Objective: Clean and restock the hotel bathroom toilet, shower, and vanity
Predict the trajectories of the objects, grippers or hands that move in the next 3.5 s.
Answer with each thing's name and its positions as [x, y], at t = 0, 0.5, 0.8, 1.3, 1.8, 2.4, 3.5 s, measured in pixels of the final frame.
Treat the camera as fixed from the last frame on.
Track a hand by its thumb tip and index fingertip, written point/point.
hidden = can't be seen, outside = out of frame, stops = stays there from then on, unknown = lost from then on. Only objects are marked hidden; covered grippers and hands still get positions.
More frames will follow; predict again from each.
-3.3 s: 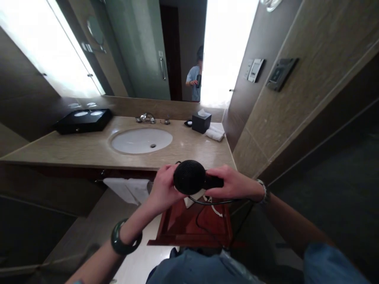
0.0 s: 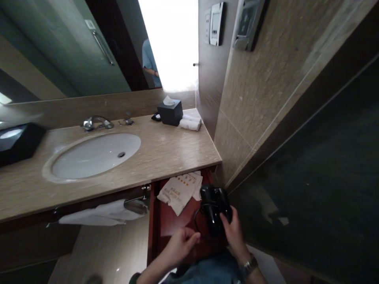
black hair dryer: [216, 208] [224, 214] [230, 217] [239, 223] [243, 233] [217, 258] [197, 247]
cream drawstring bag: [181, 190] [183, 186] [183, 188] [190, 204] [187, 204] [177, 228] [177, 219]
left hand: [201, 227]/[199, 240] [187, 193]/[190, 194] [192, 191]/[193, 184] [207, 211]/[206, 205] [212, 212]/[205, 205] [197, 220]/[196, 226] [196, 228]/[201, 226]

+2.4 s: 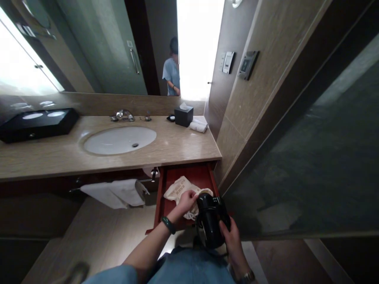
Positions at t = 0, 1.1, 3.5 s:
black hair dryer: [212, 220] [195, 215] [198, 193]
cream drawstring bag: [184, 194] [186, 186] [188, 187]
left hand: [198, 196]/[197, 200] [197, 200]/[200, 200] [194, 190]/[192, 186]
right hand: [221, 221]/[222, 216] [198, 206]/[198, 204] [207, 196]/[205, 191]

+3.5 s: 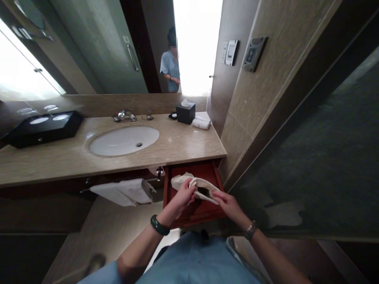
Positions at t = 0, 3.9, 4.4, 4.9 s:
left hand: [200, 189]/[198, 186] outside unknown
right hand: [212, 195]/[210, 189] outside outside unknown

